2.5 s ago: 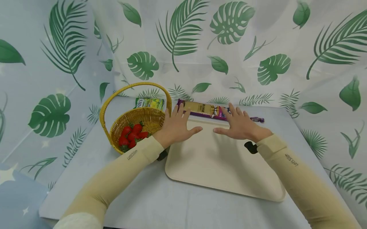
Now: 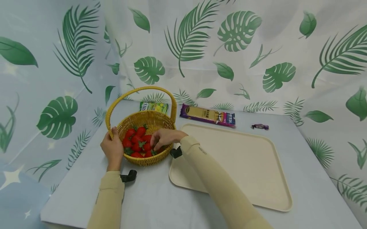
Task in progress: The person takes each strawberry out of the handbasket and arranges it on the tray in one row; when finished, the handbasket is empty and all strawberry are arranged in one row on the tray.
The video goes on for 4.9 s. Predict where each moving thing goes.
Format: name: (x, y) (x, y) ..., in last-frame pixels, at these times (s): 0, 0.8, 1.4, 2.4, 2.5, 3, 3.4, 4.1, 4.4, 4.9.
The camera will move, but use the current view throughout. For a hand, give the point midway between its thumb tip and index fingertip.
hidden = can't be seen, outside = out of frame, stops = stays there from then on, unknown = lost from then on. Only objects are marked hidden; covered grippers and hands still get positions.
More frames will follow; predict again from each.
red strawberry: (158, 150) (153, 151) (152, 147) (176, 135) (181, 135) (191, 139) (188, 143) (185, 144) (183, 143) (182, 143)
right hand: (159, 148) (158, 154) (157, 147) (183, 132) (187, 132) (195, 135) (194, 138) (189, 139) stops

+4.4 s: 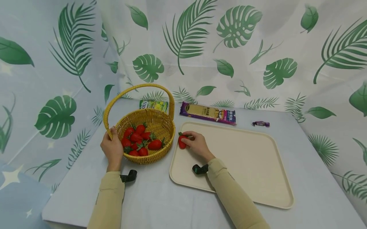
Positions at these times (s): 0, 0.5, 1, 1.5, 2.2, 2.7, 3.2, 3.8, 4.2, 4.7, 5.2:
red strawberry: (155, 145) (155, 145) (155, 145) (155, 145) (155, 145) (155, 145) (152, 150) (150, 147) (152, 142) (167, 134) (180, 134)
right hand: (188, 137) (189, 135) (194, 129) (165, 129) (155, 135) (157, 144) (156, 150) (156, 148) (159, 141) (171, 136) (186, 131)

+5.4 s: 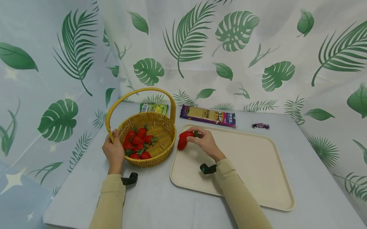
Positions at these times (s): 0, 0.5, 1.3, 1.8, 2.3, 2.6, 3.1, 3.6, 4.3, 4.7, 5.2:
red strawberry: (186, 135) (197, 135) (197, 142) (195, 144) (193, 144) stops
right hand: (193, 134) (204, 133) (203, 138) (201, 141) (200, 141) (199, 141) (200, 140) (202, 131) (161, 136) (157, 135) (151, 144)

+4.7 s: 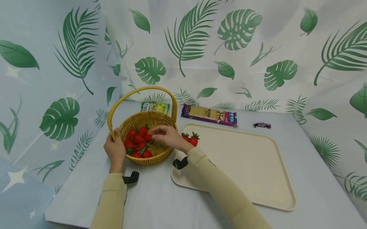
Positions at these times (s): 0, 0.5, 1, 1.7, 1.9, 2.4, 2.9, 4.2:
red strawberry: (147, 154) (147, 154) (146, 154) (148, 154) (148, 153) (153, 143) (177, 140) (209, 141)
right hand: (158, 134) (152, 143) (152, 153) (154, 157) (153, 156) (154, 140) (181, 136) (213, 134)

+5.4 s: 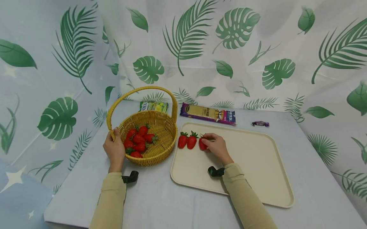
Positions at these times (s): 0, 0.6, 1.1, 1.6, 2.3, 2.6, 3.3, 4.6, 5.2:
red strawberry: (140, 148) (140, 148) (140, 148) (140, 148) (140, 148) (140, 148) (140, 148) (143, 143) (151, 142)
right hand: (208, 138) (208, 138) (210, 136) (212, 130) (164, 134) (153, 137) (149, 142) (148, 145) (156, 141)

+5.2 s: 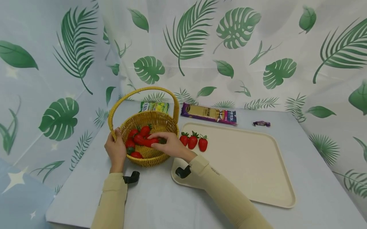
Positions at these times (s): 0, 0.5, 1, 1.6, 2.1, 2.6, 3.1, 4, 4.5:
red strawberry: (151, 142) (168, 141) (186, 140) (207, 132) (221, 129) (232, 132) (230, 138) (215, 145) (213, 145)
right hand: (156, 142) (174, 143) (190, 141) (213, 129) (227, 127) (238, 128) (237, 133) (222, 140) (219, 141)

